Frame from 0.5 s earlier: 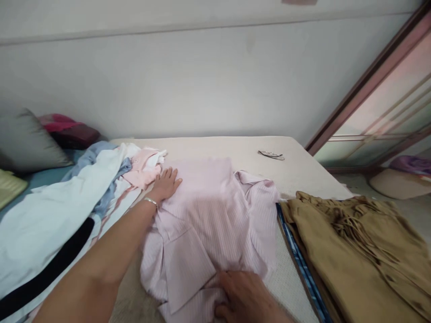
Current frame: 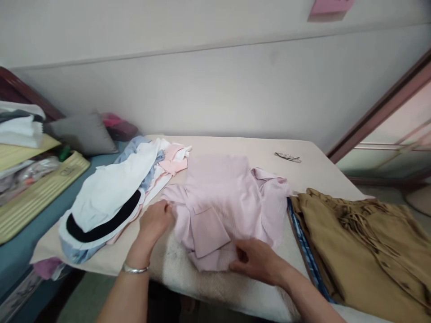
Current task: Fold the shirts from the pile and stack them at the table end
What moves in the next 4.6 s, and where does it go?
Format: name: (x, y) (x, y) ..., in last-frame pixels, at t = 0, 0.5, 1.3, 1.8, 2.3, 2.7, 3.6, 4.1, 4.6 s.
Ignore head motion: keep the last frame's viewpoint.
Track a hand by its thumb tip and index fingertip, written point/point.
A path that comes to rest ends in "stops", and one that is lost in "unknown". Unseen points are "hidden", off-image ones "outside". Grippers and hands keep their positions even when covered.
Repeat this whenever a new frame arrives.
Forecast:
left hand: (170, 206)/(167, 212) (175, 216)/(172, 219) (179, 223)/(173, 225) (177, 219)/(171, 218) (180, 221)/(176, 223) (180, 227)/(178, 226) (177, 221)/(176, 219) (179, 224)/(177, 224) (172, 220)/(170, 220)
right hand: (235, 260)/(241, 259) (225, 241)/(218, 239) (259, 200)/(263, 204) unknown

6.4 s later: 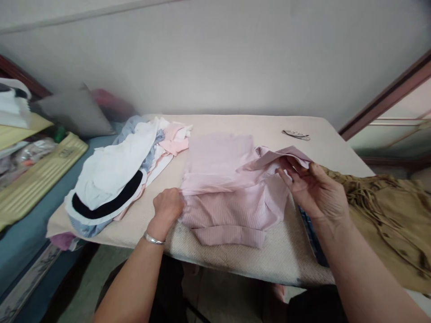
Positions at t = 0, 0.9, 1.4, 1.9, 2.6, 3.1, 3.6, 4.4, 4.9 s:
left hand: (177, 199)/(175, 197) (176, 207)/(168, 213) unknown
right hand: (312, 163)/(311, 164) (278, 169)/(281, 174) (268, 168)/(270, 172) (185, 157)/(190, 151) (205, 148)/(209, 147) (194, 146)/(197, 143) (241, 174)/(247, 173) (264, 130)/(275, 134) (266, 119)/(271, 119)

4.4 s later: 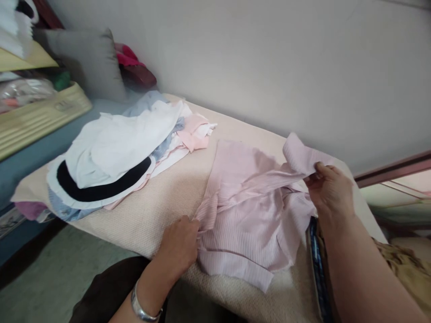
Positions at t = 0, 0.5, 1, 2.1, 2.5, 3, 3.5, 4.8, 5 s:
left hand: (190, 235)/(195, 234) (191, 230)/(196, 230) (188, 237)/(197, 235) (186, 239)/(196, 238) (187, 238)/(196, 237) (188, 238)/(197, 237) (196, 233)/(198, 233) (206, 239)/(207, 243) (204, 239)/(206, 244)
right hand: (314, 163)/(326, 172) (315, 149)/(322, 151) (301, 168)/(301, 168) unknown

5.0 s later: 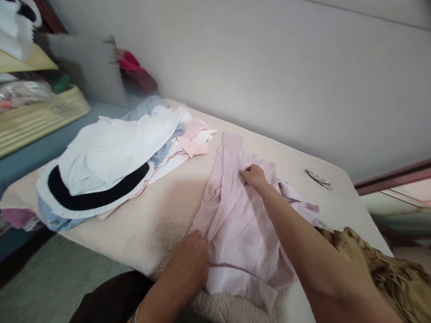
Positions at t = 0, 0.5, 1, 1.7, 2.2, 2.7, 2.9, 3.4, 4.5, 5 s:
pale pink ribbed shirt: (244, 223) (249, 210) (249, 211) (248, 209) (250, 214) (250, 210) (247, 214) (250, 222) (259, 229) (261, 225)
left hand: (203, 253)/(206, 258) (178, 229)/(182, 231) (182, 255)/(186, 259) (187, 252)/(193, 249) (190, 252)/(193, 250) (187, 237)/(191, 239) (189, 246)/(193, 253) (195, 249)/(195, 248) (259, 188)/(257, 193) unknown
right hand: (243, 172)/(246, 172) (212, 205)/(223, 213) (210, 255)/(206, 251) (198, 252)/(204, 255) (215, 214)/(217, 221) (222, 206)/(218, 202) (263, 254)/(258, 248) (279, 251)/(279, 259) (294, 259)/(302, 268) (289, 282)/(277, 267)

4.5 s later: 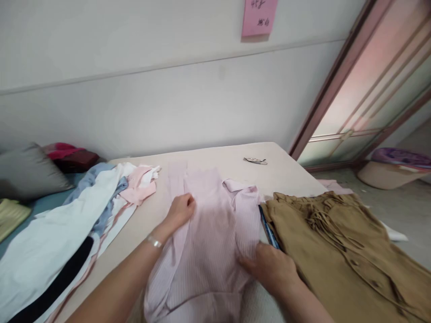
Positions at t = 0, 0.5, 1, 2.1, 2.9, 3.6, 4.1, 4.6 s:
pale pink ribbed shirt: (207, 242) (213, 235) (200, 238) (200, 238) (208, 238) (193, 239) (192, 242) (191, 244)
right hand: (247, 252)/(259, 256) (247, 279)/(237, 270) (220, 282)/(212, 283) (215, 283)/(210, 281) (215, 288)/(208, 274) (216, 296)/(210, 278) (218, 298)/(211, 284) (238, 249)/(242, 255)

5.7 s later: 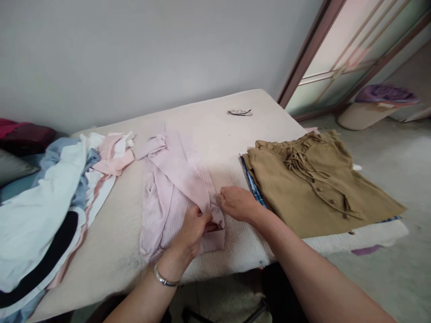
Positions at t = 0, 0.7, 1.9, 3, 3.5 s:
pale pink ribbed shirt: (178, 193) (177, 192) (176, 192) (179, 207) (178, 205)
left hand: (219, 214)/(216, 210) (222, 212)/(217, 209) (218, 212)/(221, 218) (144, 158)/(144, 154) unknown
right hand: (220, 196)/(223, 201) (217, 198)/(221, 196) (218, 199)/(216, 203) (219, 204)/(213, 206) (219, 205)/(213, 207)

